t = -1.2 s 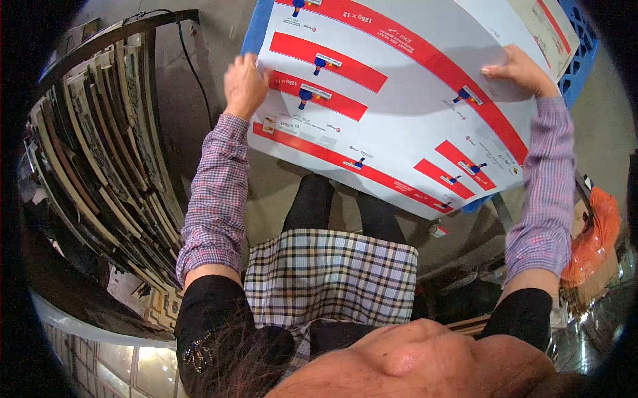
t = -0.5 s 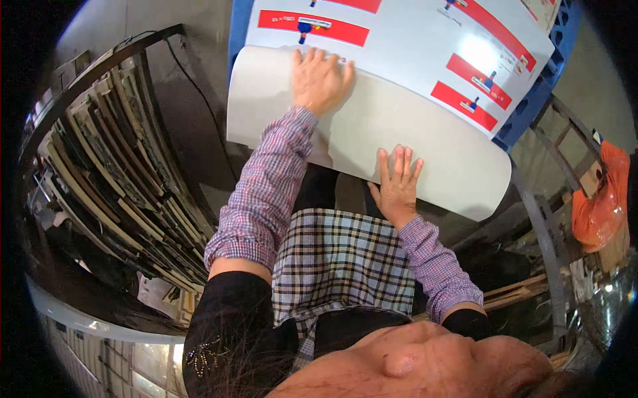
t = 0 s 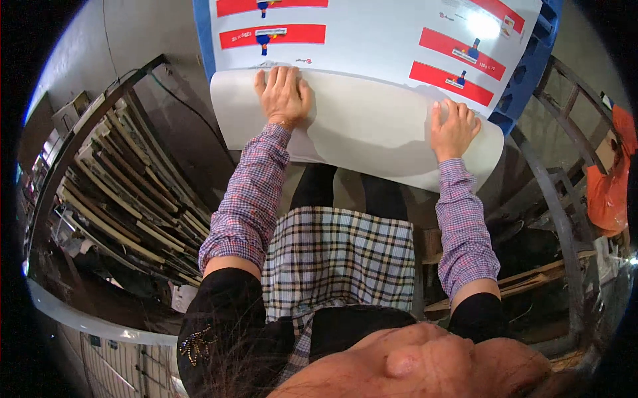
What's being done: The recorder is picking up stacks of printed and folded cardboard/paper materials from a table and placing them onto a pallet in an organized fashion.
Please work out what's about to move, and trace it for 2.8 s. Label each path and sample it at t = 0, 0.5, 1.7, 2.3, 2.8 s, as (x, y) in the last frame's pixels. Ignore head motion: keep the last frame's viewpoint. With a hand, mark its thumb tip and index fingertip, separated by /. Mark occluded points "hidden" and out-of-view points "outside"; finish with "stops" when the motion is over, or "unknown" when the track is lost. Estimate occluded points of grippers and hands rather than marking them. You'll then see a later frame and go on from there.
stack of red-and-white printed cardboard sheets: (359, 119) (352, 128) (356, 163) (354, 135) (360, 77)
left hand: (301, 81)/(297, 71) (223, 79)/(221, 70) (210, 117)/(196, 128) (199, 103)/(190, 96) (211, 30)/(203, 32)
right hand: (435, 104)/(446, 100) (475, 121)/(482, 114) (499, 166)/(497, 168) (507, 139)/(504, 142) (507, 66)/(508, 80)

